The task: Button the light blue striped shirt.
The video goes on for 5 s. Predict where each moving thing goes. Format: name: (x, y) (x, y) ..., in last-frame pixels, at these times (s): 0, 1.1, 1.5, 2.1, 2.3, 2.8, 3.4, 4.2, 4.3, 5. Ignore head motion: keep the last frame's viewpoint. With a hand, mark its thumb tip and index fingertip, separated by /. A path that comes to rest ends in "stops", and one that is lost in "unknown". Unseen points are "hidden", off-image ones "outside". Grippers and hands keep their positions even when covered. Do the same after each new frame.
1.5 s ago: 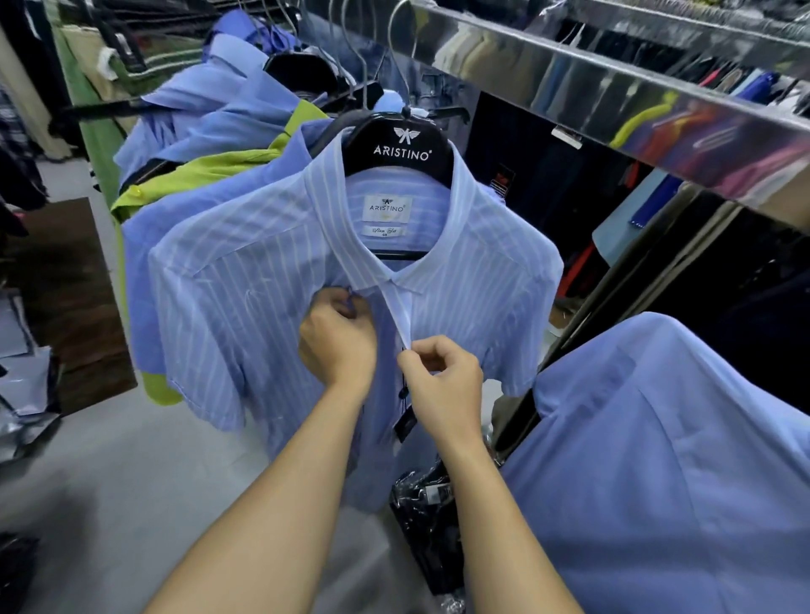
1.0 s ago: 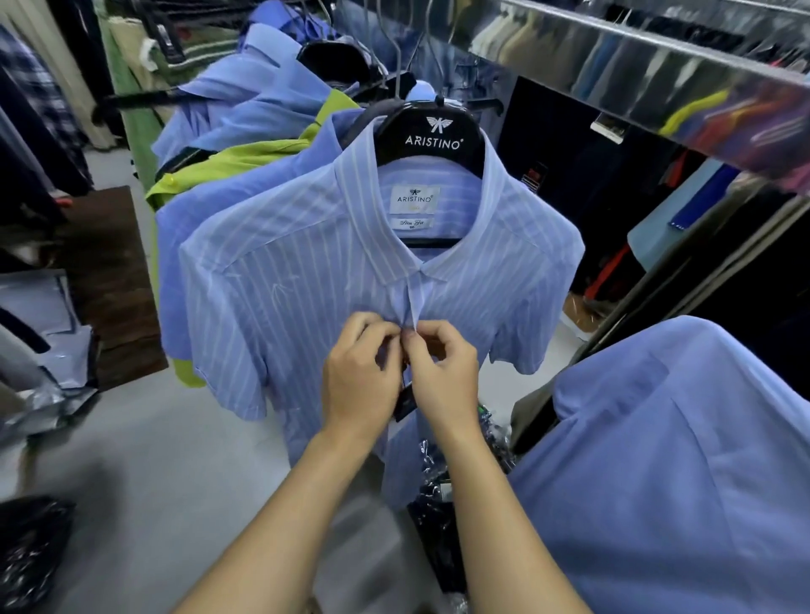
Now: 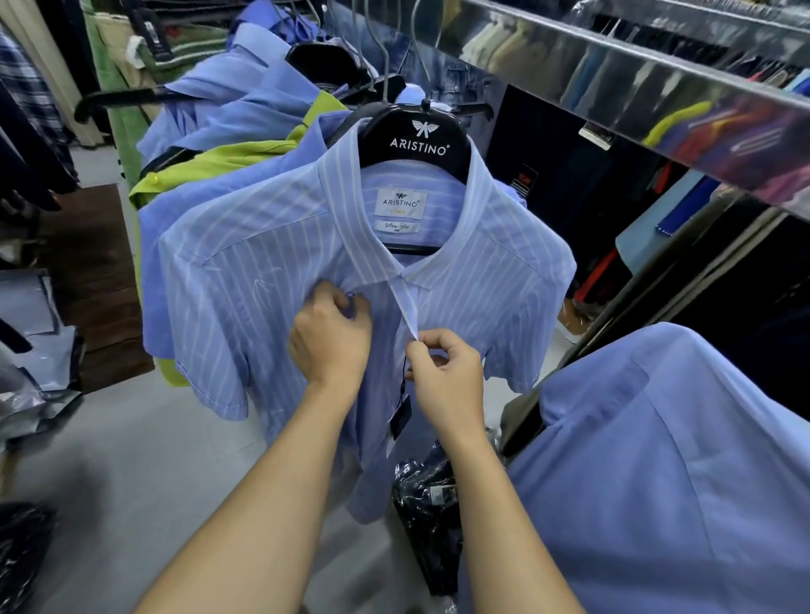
left hand: (353, 294)/(342, 306) (384, 342)/(379, 340) (380, 337)/(394, 332) (377, 333)/(382, 326) (373, 333)/(384, 326) (379, 326)/(388, 323) (395, 324)/(397, 331) (397, 329)/(395, 331) (395, 330)/(393, 331) (375, 353)/(384, 343)
right hand: (414, 348)/(407, 350) (395, 350)/(394, 351) (399, 347)/(390, 336) (389, 345)/(385, 336) (386, 340)/(388, 335) (396, 342)/(384, 339) (394, 338)/(389, 340) (394, 341)/(404, 345) (396, 345)/(404, 346) (369, 390)/(384, 366)

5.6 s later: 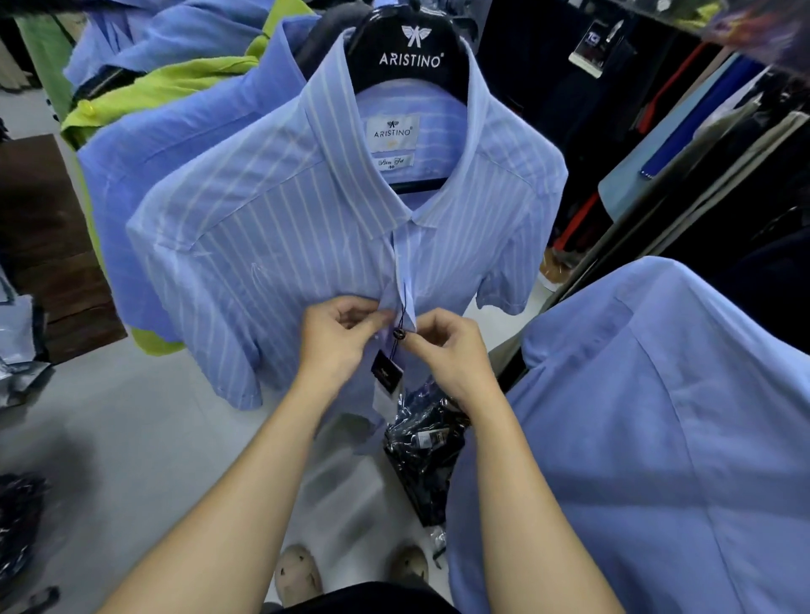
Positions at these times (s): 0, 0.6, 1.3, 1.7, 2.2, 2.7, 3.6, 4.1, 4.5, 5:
left hand: (389, 314)/(385, 310) (375, 335)/(359, 342) (370, 344)/(365, 338) (365, 338)/(368, 333) (356, 338)/(366, 328) (374, 326)/(375, 336) (377, 343)/(370, 340) (352, 406)/(351, 396) (357, 408)/(356, 405) (362, 414)/(370, 405)
right hand: (400, 336)/(406, 335) (385, 349)/(386, 344) (377, 344)/(374, 343) (377, 342)/(371, 338) (374, 342)/(374, 343) (374, 339)/(376, 345) (371, 375)/(378, 360) (370, 396)/(373, 385) (371, 413)/(372, 409) (376, 418)/(374, 405)

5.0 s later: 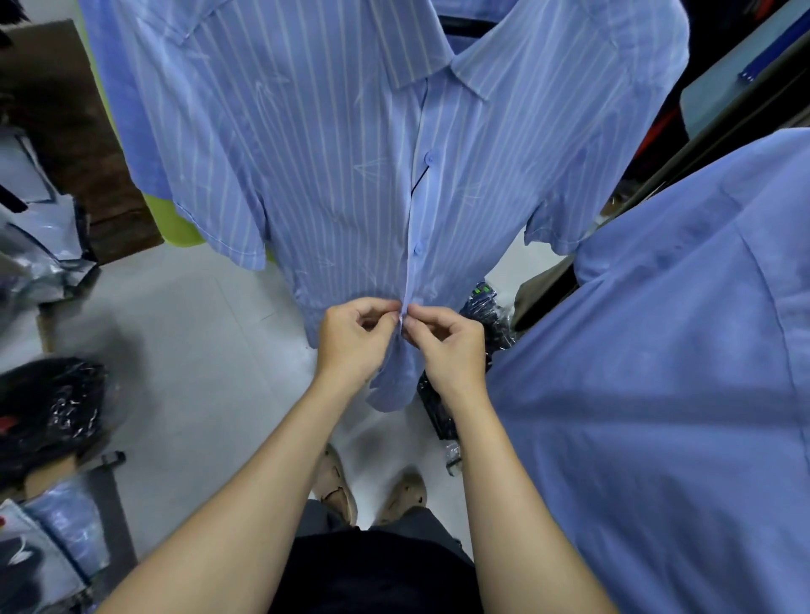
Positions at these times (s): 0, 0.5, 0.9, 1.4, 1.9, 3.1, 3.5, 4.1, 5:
light blue striped shirt on a black hanger: (405, 171) (406, 170) (410, 180) (405, 209) (413, 215) (408, 211) (408, 214) (409, 221) (400, 255)
left hand: (394, 316)/(403, 307) (402, 306)/(399, 314) (408, 316)/(400, 309) (398, 367)/(396, 350) (413, 373)/(414, 364) (404, 364)/(408, 362) (401, 361)/(406, 355) (407, 367)/(406, 371) (384, 410)/(385, 396)
right hand: (408, 322)/(406, 308) (408, 318)/(408, 315) (395, 350)/(409, 332) (415, 362)/(415, 353) (421, 378)/(419, 370) (419, 365)/(415, 356) (415, 369)/(409, 351) (413, 378)/(421, 355) (400, 400)/(403, 391)

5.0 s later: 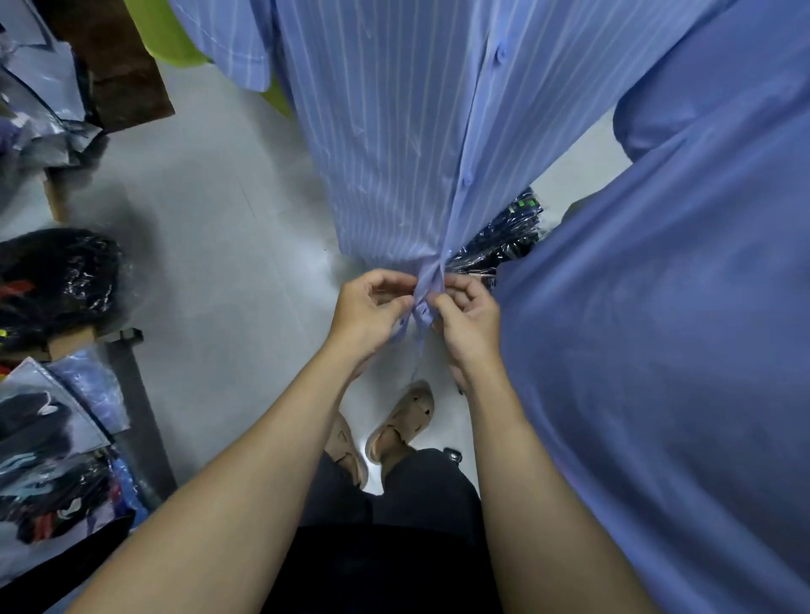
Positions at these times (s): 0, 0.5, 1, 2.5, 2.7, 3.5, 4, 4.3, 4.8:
light blue striped shirt on a black hanger: (456, 95) (444, 142) (440, 148) (435, 170) (435, 177) (436, 201) (434, 197) (430, 195) (428, 189)
left hand: (409, 303)/(413, 286) (399, 313)/(392, 307) (395, 323)/(397, 316) (405, 314)/(397, 314) (407, 319)/(405, 316) (398, 348)/(406, 339) (382, 339)/(385, 333) (391, 344)/(394, 337) (388, 337)/(394, 329)
right hand: (429, 295)/(434, 283) (417, 331)/(420, 319) (410, 331)/(412, 311) (392, 346)/(410, 324) (407, 337)/(417, 320) (402, 363)/(402, 349) (409, 350)/(413, 348) (404, 349)/(406, 342) (398, 345)/(402, 334)

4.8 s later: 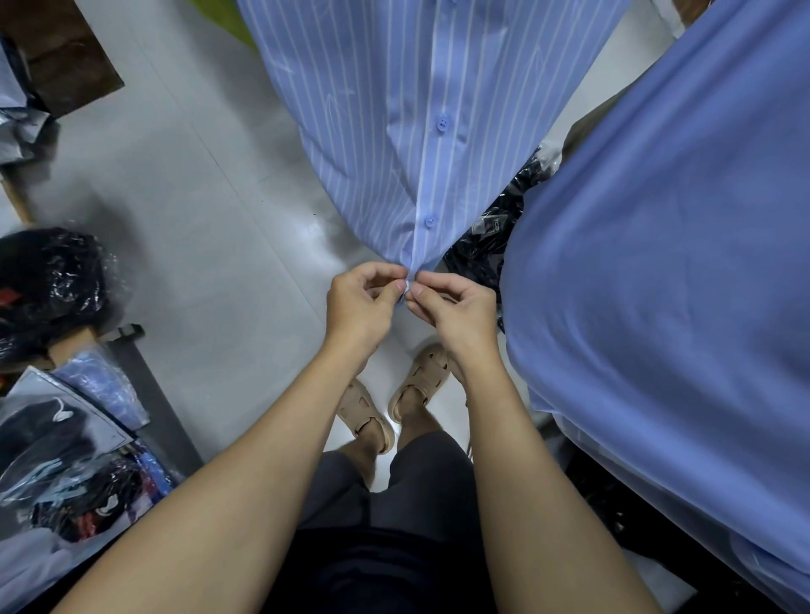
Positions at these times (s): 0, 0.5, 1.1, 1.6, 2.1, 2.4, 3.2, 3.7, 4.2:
light blue striped shirt on a black hanger: (428, 89) (424, 76) (423, 79) (422, 84) (431, 72) outside outside outside outside
left hand: (401, 284)/(406, 273) (407, 277)/(402, 279) (404, 272)/(400, 276) (408, 279)/(396, 277) (408, 278)/(400, 264) (386, 101)/(387, 96) unknown
right hand: (413, 291)/(416, 278) (408, 292)/(411, 282) (403, 290)/(415, 276) (408, 287)/(418, 269) (422, 290)/(424, 282) (466, 128)/(462, 122) outside outside unknown

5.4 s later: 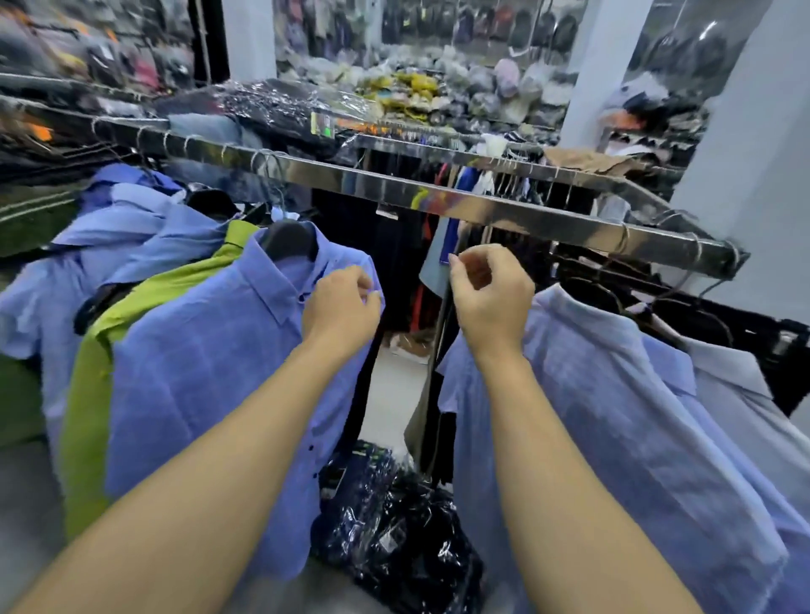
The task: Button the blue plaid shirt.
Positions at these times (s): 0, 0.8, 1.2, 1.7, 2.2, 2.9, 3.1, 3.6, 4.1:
blue plaid shirt on a dark hanger: (234, 386) (291, 354) (295, 358) (285, 361) (282, 363) (283, 368) (279, 366) (271, 375) (282, 371)
left hand: (370, 290)/(371, 289) (258, 256)/(251, 267) (258, 248)/(235, 259) (252, 261)/(225, 269) (247, 266)/(211, 285) (241, 296)/(205, 299) (208, 335)/(161, 322) (96, 378)/(64, 360) (152, 363)/(147, 336)
right hand: (458, 256)/(462, 264) (318, 240)/(321, 251) (355, 268)/(335, 251) (370, 290)/(372, 296) (344, 347)/(342, 352) (340, 275)/(327, 250) (363, 275)/(347, 256) (398, 278)/(387, 277) (371, 290)/(374, 280)

